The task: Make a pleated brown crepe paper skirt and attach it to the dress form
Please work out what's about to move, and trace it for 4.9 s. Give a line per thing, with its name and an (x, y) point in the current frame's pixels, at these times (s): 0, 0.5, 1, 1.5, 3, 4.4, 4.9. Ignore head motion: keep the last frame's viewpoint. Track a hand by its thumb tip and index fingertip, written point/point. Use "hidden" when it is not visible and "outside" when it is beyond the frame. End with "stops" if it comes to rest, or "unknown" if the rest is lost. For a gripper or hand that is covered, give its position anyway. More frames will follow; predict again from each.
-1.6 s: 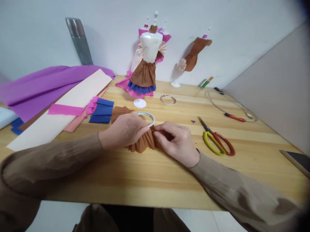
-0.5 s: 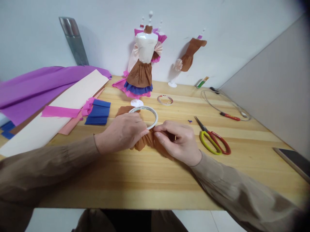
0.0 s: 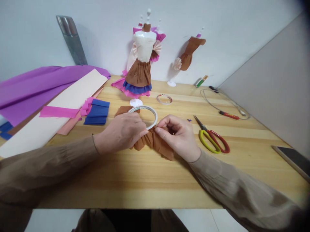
white tape roll: (143, 118) (142, 122) (146, 127) (144, 124) (144, 126) (153, 133) (155, 128)
pleated brown crepe paper strip: (151, 140) (149, 143) (148, 148) (146, 144) (143, 147) (142, 154) (144, 147)
left hand: (149, 130)/(139, 137) (149, 134)/(140, 142) (145, 134)/(136, 141) (142, 131)/(131, 136) unknown
right hand: (156, 128)/(159, 131) (155, 130)/(159, 132) (154, 133)/(151, 131) (156, 127)/(158, 128) (155, 132)/(150, 135) (166, 132)/(164, 138) (167, 130)/(166, 133)

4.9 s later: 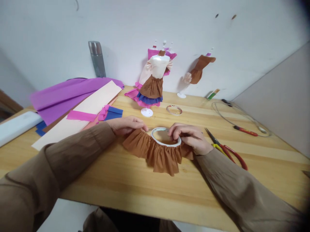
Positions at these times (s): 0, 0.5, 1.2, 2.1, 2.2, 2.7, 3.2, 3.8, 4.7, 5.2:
white tape roll: (166, 137) (165, 133) (160, 126) (160, 110) (160, 109) (164, 109) (166, 107) (166, 107) (167, 109) (162, 122)
pleated brown crepe paper strip: (156, 153) (157, 146) (154, 137) (157, 119) (157, 118) (159, 118) (159, 117) (159, 117) (160, 119) (155, 134)
left hand: (146, 128)/(147, 131) (144, 132)/(145, 127) (139, 123)/(139, 121) unknown
right hand: (178, 139)/(178, 143) (179, 136)/(177, 138) (171, 131)/(165, 132) (169, 113)/(169, 115) (169, 113)/(169, 115) (171, 112)/(170, 113) (173, 111)/(171, 111) (174, 112)/(172, 111) (174, 113)/(173, 114) (175, 125)/(170, 126)

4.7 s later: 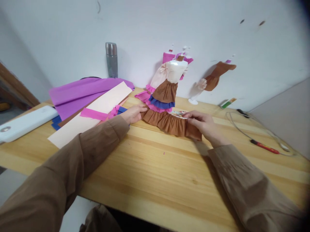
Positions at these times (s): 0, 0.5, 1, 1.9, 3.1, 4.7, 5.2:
white tape roll: (179, 115) (172, 128) (173, 128) (173, 128) (162, 134) (171, 131) (166, 125)
pleated brown crepe paper strip: (170, 124) (165, 140) (167, 139) (173, 143) (167, 155) (179, 156) (176, 154)
left hand: (149, 110)/(153, 106) (148, 124)/(153, 120) (157, 122)/(145, 124) (169, 133)/(170, 129) (165, 143)/(163, 146) (182, 150)/(183, 146) (177, 148)/(176, 143)
right hand: (186, 120)/(185, 120) (187, 132)/(180, 132) (188, 123)/(184, 122) (190, 124)/(181, 120) (188, 139)/(186, 141) unknown

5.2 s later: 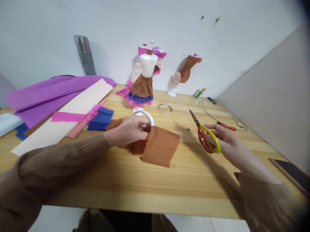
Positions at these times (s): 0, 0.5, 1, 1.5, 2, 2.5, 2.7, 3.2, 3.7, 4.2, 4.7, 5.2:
white tape roll: (144, 120) (124, 128) (131, 128) (134, 126) (134, 124) (135, 126) (137, 128) (141, 130) (136, 124) (145, 136) (141, 133) (141, 133)
pleated brown crepe paper strip: (153, 145) (131, 144) (136, 145) (141, 141) (141, 141) (142, 143) (144, 149) (148, 151) (143, 142) (145, 153) (142, 150) (141, 151)
scissors with red and yellow handles: (204, 133) (178, 126) (180, 132) (179, 131) (179, 131) (179, 132) (180, 131) (177, 129) (179, 129) (174, 129) (173, 129) (171, 129)
left hand: (153, 140)/(152, 135) (134, 136)/(127, 134) (141, 137)/(138, 134) (142, 137)/(143, 134) (141, 136)/(144, 133) (142, 138)/(143, 137) (141, 141)/(140, 144) (146, 144)/(146, 148) (146, 132)/(145, 132) (152, 137)/(147, 138) (129, 119)/(128, 124) unknown
right hand: (202, 133)/(200, 131) (173, 131)/(172, 120) (179, 132)/(172, 126) (179, 132)/(171, 124) (179, 132)/(171, 126) (178, 132)/(171, 125) (178, 132)/(174, 126) (178, 132)/(173, 124) (175, 131)/(172, 124) (173, 131)/(170, 125) (175, 133)/(169, 124) (174, 132)/(168, 125)

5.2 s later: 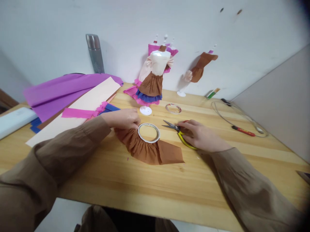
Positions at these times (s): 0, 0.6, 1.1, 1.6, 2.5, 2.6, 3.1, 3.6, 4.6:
white tape roll: (149, 133) (149, 133) (149, 133) (157, 134) (155, 132) (152, 132) (151, 137) (152, 130) (153, 130)
scissors with red and yellow handles: (180, 130) (177, 130) (163, 132) (170, 135) (171, 133) (171, 132) (170, 132) (177, 124) (199, 124)
right hand: (183, 134)/(176, 125) (178, 133)/(173, 123) (161, 135)/(154, 126) (166, 140)/(160, 133) (169, 139)/(163, 136) (169, 137)/(163, 134) (165, 138)/(161, 134) (172, 129)/(171, 123) (189, 127)/(190, 120)

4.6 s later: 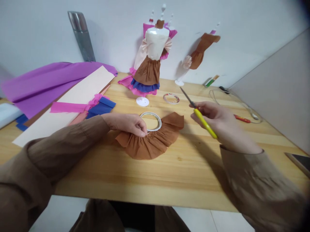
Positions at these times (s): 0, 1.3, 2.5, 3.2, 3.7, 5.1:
white tape roll: (150, 121) (156, 116) (153, 118) stops
pleated brown crepe paper strip: (149, 144) (152, 132) (151, 134) (151, 133) (154, 140) (151, 140)
scissors with red and yellow handles: (198, 113) (200, 167) (192, 157) (190, 158) (196, 162) hidden
left hand: (143, 137)/(145, 138) (151, 124)/(153, 120) (151, 126)/(154, 123) (152, 124)/(155, 123) (147, 101)/(154, 128) (147, 102)/(152, 130)
right hand: (187, 117)/(189, 110) (208, 177)/(185, 153) (191, 162)/(182, 164) (190, 164)/(178, 164) (198, 169)/(184, 166) unknown

